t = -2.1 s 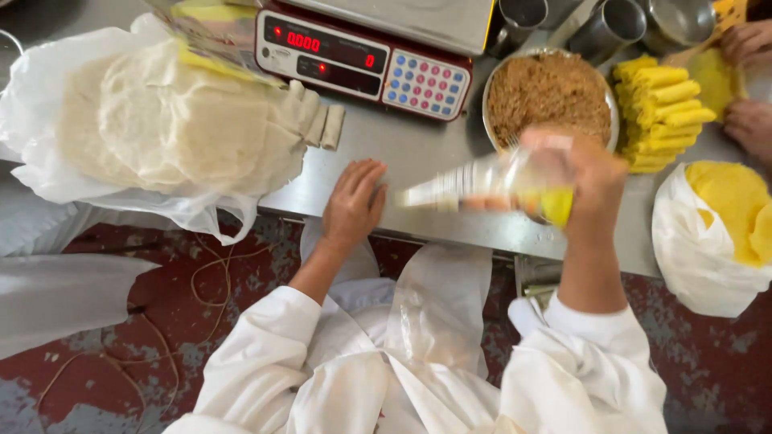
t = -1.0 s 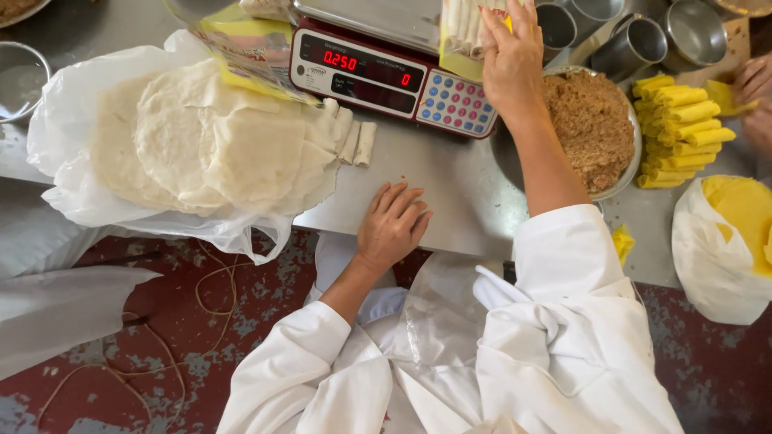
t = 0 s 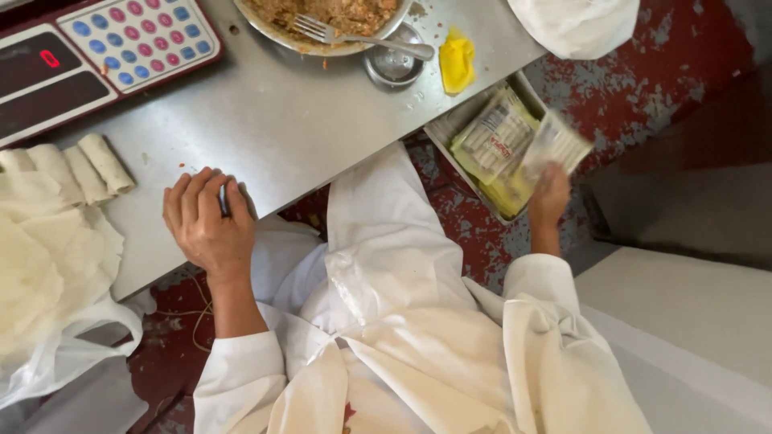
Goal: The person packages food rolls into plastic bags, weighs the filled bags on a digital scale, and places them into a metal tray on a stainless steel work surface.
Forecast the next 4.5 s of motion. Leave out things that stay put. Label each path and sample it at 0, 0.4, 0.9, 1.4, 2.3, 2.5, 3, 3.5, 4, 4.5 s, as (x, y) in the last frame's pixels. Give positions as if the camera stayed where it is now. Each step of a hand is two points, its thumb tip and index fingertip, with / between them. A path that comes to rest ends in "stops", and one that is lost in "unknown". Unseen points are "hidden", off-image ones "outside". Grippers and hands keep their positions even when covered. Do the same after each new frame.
filled yellow-edged plastic bag of rolls: (549, 152) (515, 173) stops
yellow-edged plastic lumpia bag: outside outside outside outside outside outside (249, 163) (226, 145) (209, 140) (212, 146)
left hand: (228, 178)/(223, 173) (206, 191)/(201, 191) (27, 294)/outside (41, 311)/(8, 296) unknown
right hand: (543, 168)/(547, 158) (377, 205)/(377, 194) (215, 199)/(215, 200) (217, 199)/(215, 198) (227, 201)/(221, 199) (262, 139)/(236, 143) (321, 118)/(275, 135) (288, 162)/(283, 132) (288, 172)/(272, 163) (277, 166)/(259, 105)

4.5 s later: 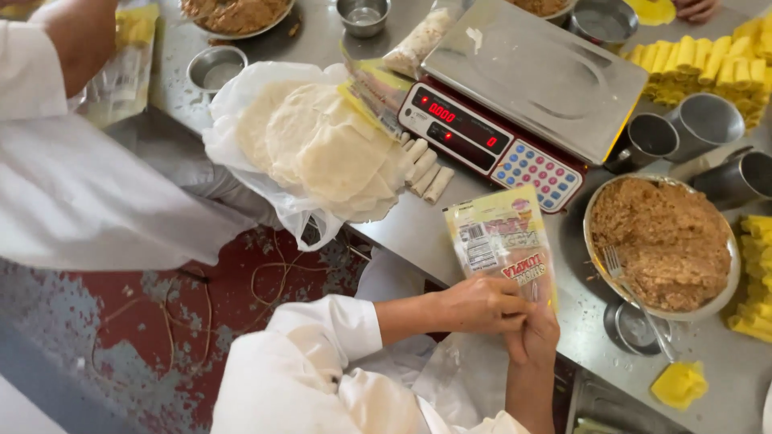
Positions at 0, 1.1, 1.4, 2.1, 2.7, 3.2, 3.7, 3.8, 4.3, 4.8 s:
yellow-edged plastic lumpia bag: (501, 247) (530, 291) (527, 271) (513, 256) stops
bunch of white lumpia rolls: (426, 171) (426, 171) (426, 171) (426, 178) (455, 197) (457, 198) (369, 204) (365, 207) (395, 227) (416, 218)
left hand: (524, 317)/(530, 314) (522, 317)/(522, 289) (496, 233)/(492, 227) (422, 168)/(422, 154) (457, 197)/(454, 180) (465, 207)/(456, 184) (360, 167)/(371, 165) (352, 170)/(364, 167) (391, 192)/(392, 176) (415, 187)/(411, 161)
right hand: (515, 293)/(540, 259) (535, 274)/(540, 253) (562, 287)/(549, 292) (433, 200)/(433, 193) (460, 213)/(472, 200) (447, 221)/(465, 202) (438, 187)/(439, 174) (428, 187)/(426, 170) (440, 185)/(436, 181) (430, 227)/(439, 214)

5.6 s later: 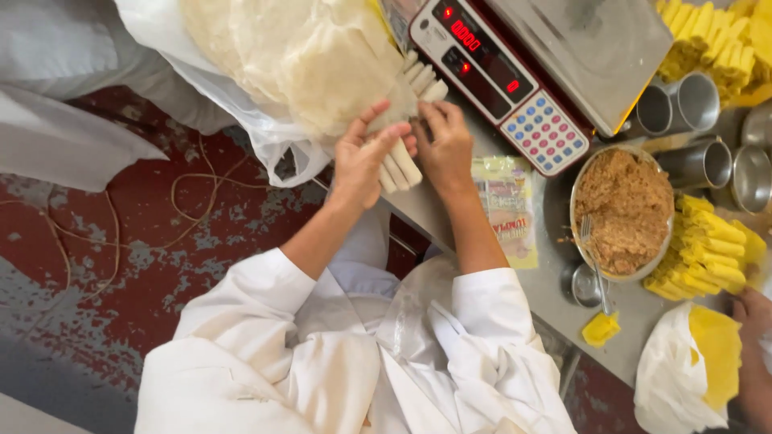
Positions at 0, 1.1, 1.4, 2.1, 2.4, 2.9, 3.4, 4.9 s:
bunch of white lumpia rolls: (397, 166) (402, 161) (416, 171) (448, 173) (462, 182) (473, 184) (500, 204) (550, 261)
left hand: (398, 127)/(385, 99) (409, 129)/(399, 107) (425, 140)/(418, 120) (470, 156)/(464, 127) (488, 167)/(482, 138) (502, 171)/(499, 140) (534, 191)/(531, 174) (588, 259)/(586, 232)
right hand: (420, 117)/(427, 101) (417, 119)/(423, 105) (476, 135)/(474, 127) (464, 186)/(481, 163) (474, 193)/(494, 174) (488, 201)/(503, 180) (480, 216)/(524, 200) (559, 283)/(574, 266)

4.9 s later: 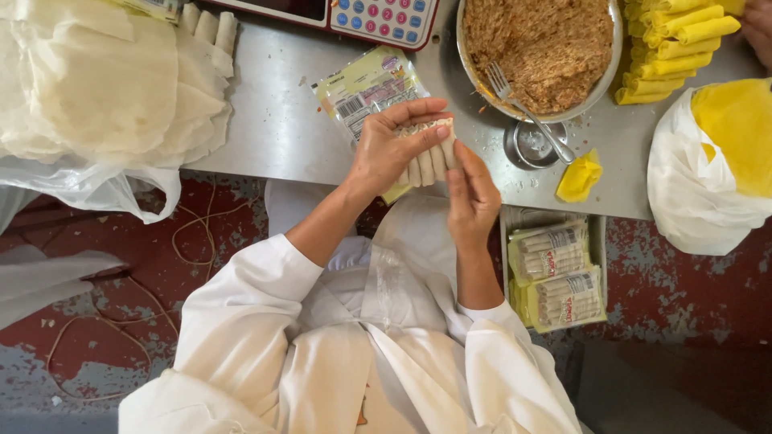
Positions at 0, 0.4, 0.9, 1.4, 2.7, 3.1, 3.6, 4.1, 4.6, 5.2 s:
yellow-edged plastic lumpia bag: (374, 108) (374, 108) (397, 118) (406, 132) (372, 126) (383, 144) (408, 180) (251, 227) (224, 251) (352, 138)
bunch of white lumpia rolls: (428, 154) (456, 158) (436, 222) (454, 193) (380, 126) (378, 127) (374, 162) (209, 217) (176, 239) (314, 134)
single white lumpia roll: (226, 34) (226, 34) (226, 34) (226, 34) (226, 34) (226, 34) (226, 34) (226, 34) (261, 55) (507, 165)
left hand: (453, 133)/(444, 101) (470, 142)/(458, 89) (415, 180)/(416, 176) (417, 183)/(422, 179) (415, 242)/(424, 218) (411, 237)/(425, 231) (373, 184)/(335, 125) (208, 234)/(209, 191) (160, 251)/(184, 208) (303, 147)/(314, 124)
right hand: (456, 171)/(465, 143) (436, 181)/(486, 150) (444, 240)/(451, 196) (452, 209)/(476, 181) (390, 155)/(386, 150) (389, 150)/(401, 94) (410, 148)/(376, 132) (282, 111)/(278, 113) (260, 56)/(255, 47) (500, 173)/(500, 169)

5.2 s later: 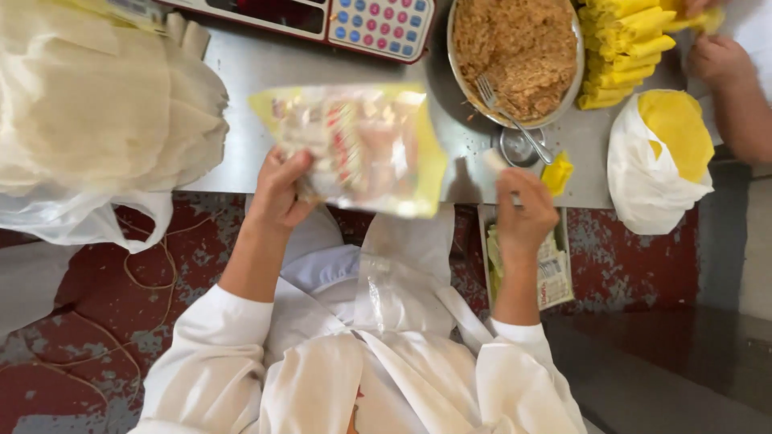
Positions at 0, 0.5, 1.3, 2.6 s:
yellow-edged plastic lumpia bag: (350, 147) (428, 148) (419, 184) (406, 182)
bunch of white lumpia rolls: (316, 145) (399, 147) (404, 168) (395, 161)
single white lumpia roll: (498, 166) (545, 180) hidden (406, 146)
left hand: (307, 158)/(314, 135) (392, 132)/(392, 132) (414, 145)/(403, 101) (369, 138)/(389, 121)
right hand: (498, 175)/(498, 172) (539, 189)/(562, 180) (448, 221)/(443, 180) (401, 195)/(396, 182)

